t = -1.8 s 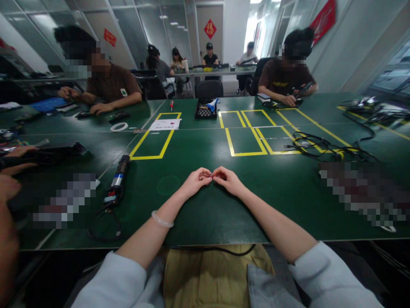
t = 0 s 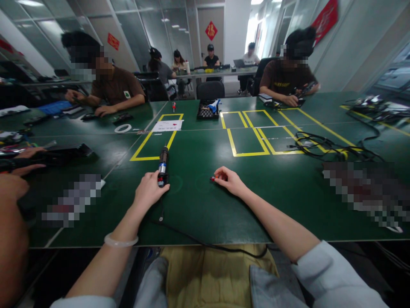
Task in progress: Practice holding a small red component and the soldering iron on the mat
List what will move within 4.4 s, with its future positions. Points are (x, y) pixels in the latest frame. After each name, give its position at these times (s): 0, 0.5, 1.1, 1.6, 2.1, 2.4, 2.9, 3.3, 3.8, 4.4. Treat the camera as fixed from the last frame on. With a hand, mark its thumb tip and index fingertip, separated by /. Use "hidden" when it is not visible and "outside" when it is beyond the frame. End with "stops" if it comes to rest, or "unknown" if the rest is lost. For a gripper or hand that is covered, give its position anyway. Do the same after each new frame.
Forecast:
black corded soldering iron / electric screwdriver with blue label: (163, 167) (208, 165) (211, 165) (209, 164) (160, 170) (128, 174) (118, 175) stops
left hand: (169, 184)/(161, 174) (210, 184)/(205, 170) (215, 182)/(210, 169) (211, 181)/(206, 166) (160, 187)/(154, 173) (128, 190)/(121, 178) (122, 188)/(117, 189) (201, 174)/(204, 171) (211, 173)/(212, 177) (213, 179)/(212, 178)

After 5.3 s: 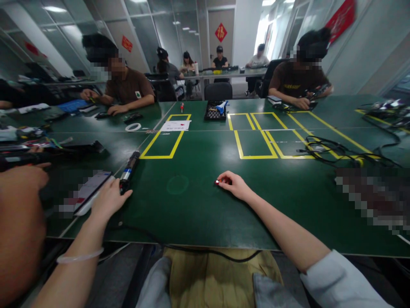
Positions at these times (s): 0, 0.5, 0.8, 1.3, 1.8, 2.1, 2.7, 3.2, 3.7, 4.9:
black corded soldering iron / electric screwdriver with blue label: (128, 172) (138, 169) (183, 163) (220, 164) (220, 163) (217, 164) (159, 166) (132, 170) stops
left hand: (131, 189)/(121, 181) (147, 184)/(140, 177) (186, 182)/(180, 170) (219, 184)/(216, 169) (221, 181)/(216, 166) (218, 181)/(212, 165) (158, 182)/(151, 171) (133, 185)/(125, 178) (176, 172)/(179, 170) (218, 180)/(218, 178)

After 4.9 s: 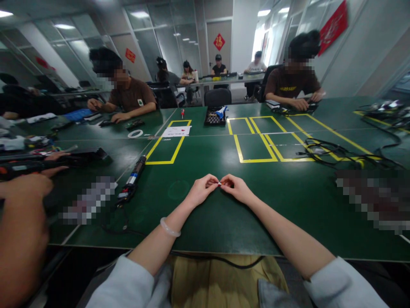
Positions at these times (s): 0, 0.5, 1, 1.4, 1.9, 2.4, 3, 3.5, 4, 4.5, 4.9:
black corded soldering iron / electric screwdriver with blue label: (133, 179) (136, 174) (138, 176) (184, 169) (217, 169) (217, 167) (181, 170) (141, 173) stops
left hand: (218, 184)/(218, 183) (142, 190)/(132, 180) (143, 193)/(136, 184) (188, 186)/(183, 175) (218, 189)/(215, 173) (221, 185)/(215, 171) (180, 187)/(177, 173) (142, 187)/(136, 176) (156, 178)/(154, 179) (222, 184)/(224, 174) (221, 183)/(219, 185)

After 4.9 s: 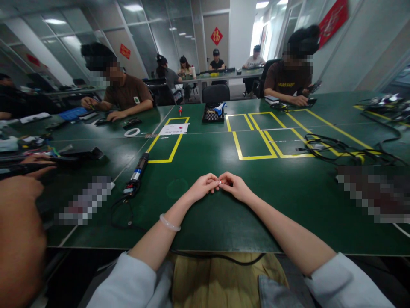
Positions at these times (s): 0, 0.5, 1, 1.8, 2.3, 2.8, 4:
black corded soldering iron / electric screwdriver with blue label: (136, 175) (136, 175) (136, 175) (136, 174) (161, 169) (214, 167) (218, 166)
left hand: (220, 181)/(218, 183) (220, 186)/(217, 182) (206, 177)/(207, 174) (137, 192)/(130, 181) (166, 186)/(159, 176) (217, 186)/(212, 171) (220, 184)/(213, 169)

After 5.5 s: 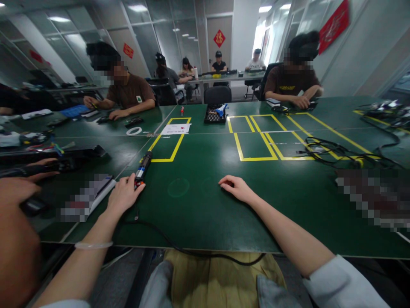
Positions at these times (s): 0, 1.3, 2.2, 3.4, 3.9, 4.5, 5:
black corded soldering iron / electric screwdriver with blue label: (142, 170) (139, 171) (139, 171) (139, 171) (139, 171) (192, 164) (214, 166)
left hand: (144, 183)/(135, 175) (220, 175)/(224, 173) (220, 179)/(217, 177) (183, 171)/(183, 166) (140, 188)/(134, 178) (195, 182)/(190, 171) (215, 186)/(213, 171)

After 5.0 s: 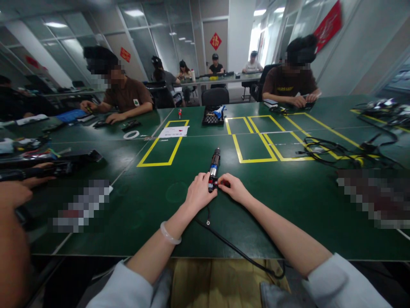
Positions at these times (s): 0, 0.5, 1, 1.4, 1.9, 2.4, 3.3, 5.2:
black corded soldering iron / electric screwdriver with blue label: (213, 170) (214, 167) (191, 169) (149, 174) (137, 174) stops
left hand: (215, 190)/(212, 174) (218, 184)/(212, 170) (191, 185)/(185, 172) (151, 188)/(142, 178) (140, 187)/(134, 186) (215, 178)/(217, 172) (217, 179)/(218, 183) (141, 192)/(132, 183)

